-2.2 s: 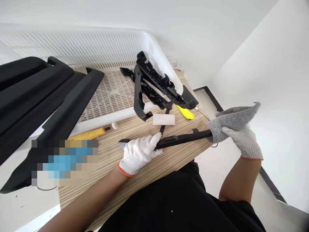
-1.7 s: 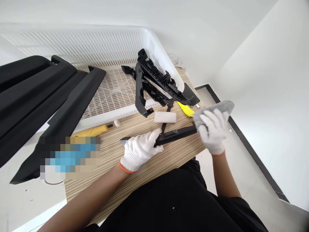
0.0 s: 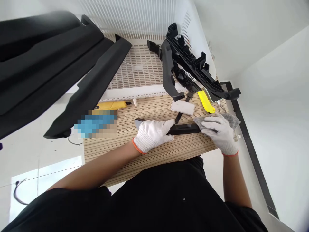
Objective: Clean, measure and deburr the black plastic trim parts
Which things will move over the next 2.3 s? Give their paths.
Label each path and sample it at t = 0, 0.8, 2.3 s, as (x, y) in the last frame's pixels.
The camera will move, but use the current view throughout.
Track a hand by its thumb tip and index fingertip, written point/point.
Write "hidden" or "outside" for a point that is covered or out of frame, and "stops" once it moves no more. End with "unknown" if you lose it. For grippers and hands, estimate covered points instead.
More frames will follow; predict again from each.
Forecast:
grey cleaning cloth: (217, 121) (210, 123) (220, 127)
right hand: (198, 128)/(198, 124) (189, 132)/(190, 130) (218, 129)/(219, 125)

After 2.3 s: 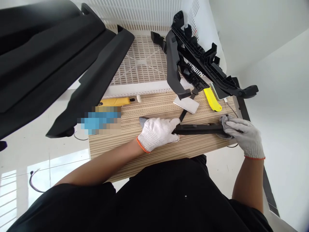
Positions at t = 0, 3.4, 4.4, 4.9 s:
long black plastic trim part: (192, 129) (195, 140) (176, 138) (175, 142)
grey cleaning cloth: (226, 126) (255, 129) hidden hidden
left hand: (178, 134)/(173, 124) (164, 142)/(171, 130) (144, 144)/(149, 134) (140, 156)/(145, 152)
right hand: (224, 128)/(226, 123) (280, 123)/(285, 117) unknown

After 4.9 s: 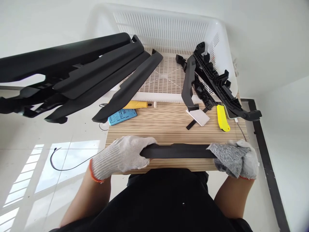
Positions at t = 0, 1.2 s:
left hand: (143, 156)/(149, 153) (150, 145)/(153, 138)

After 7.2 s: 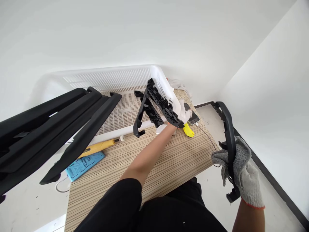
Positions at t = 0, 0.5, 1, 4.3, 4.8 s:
long black plastic trim part: hidden (183, 167) (176, 156) (158, 156) (163, 160)
grey cleaning cloth: hidden (197, 162) (213, 136) (171, 147) (175, 151)

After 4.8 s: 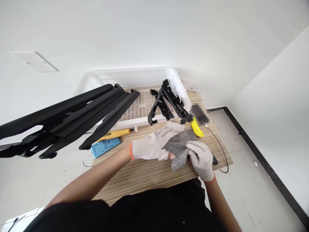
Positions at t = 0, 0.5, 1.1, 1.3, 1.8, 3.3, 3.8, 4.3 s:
long black plastic trim part: (170, 153) (170, 153) (168, 150) (172, 151) (172, 155) (168, 165) (165, 163) (162, 162)
grey cleaning cloth: (182, 147) (197, 154) (189, 142) (202, 151) (200, 149) hidden hidden (191, 147)
left hand: (174, 156)/(180, 133) (162, 155)/(167, 145) (163, 149)/(169, 144) (162, 149)/(170, 145) (164, 157)/(170, 150) (143, 183)/(146, 176) (146, 184)/(148, 175) (148, 179)/(149, 172)
right hand: (190, 150)/(186, 146) (200, 163)/(195, 150) (174, 153)/(172, 145) (196, 154)/(193, 146) (194, 154)/(188, 151) unknown

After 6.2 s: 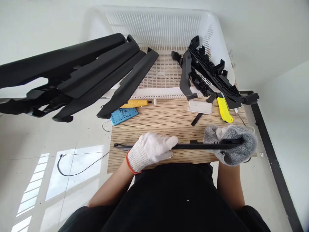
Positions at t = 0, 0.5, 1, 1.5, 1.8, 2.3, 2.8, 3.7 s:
long black plastic trim part: (182, 146) (183, 140) (182, 139) (183, 143) (183, 144) (168, 142) (175, 139) (170, 142)
grey cleaning cloth: hidden hidden (220, 128) (234, 141) (224, 140) (206, 136) (214, 135) (212, 136)
left hand: (167, 147)/(166, 146) (169, 153)/(170, 148) (173, 150)/(172, 145) (158, 146)/(164, 141) (158, 146)/(161, 142) (158, 143)/(161, 140) (146, 144)/(150, 140) (149, 146)/(153, 142)

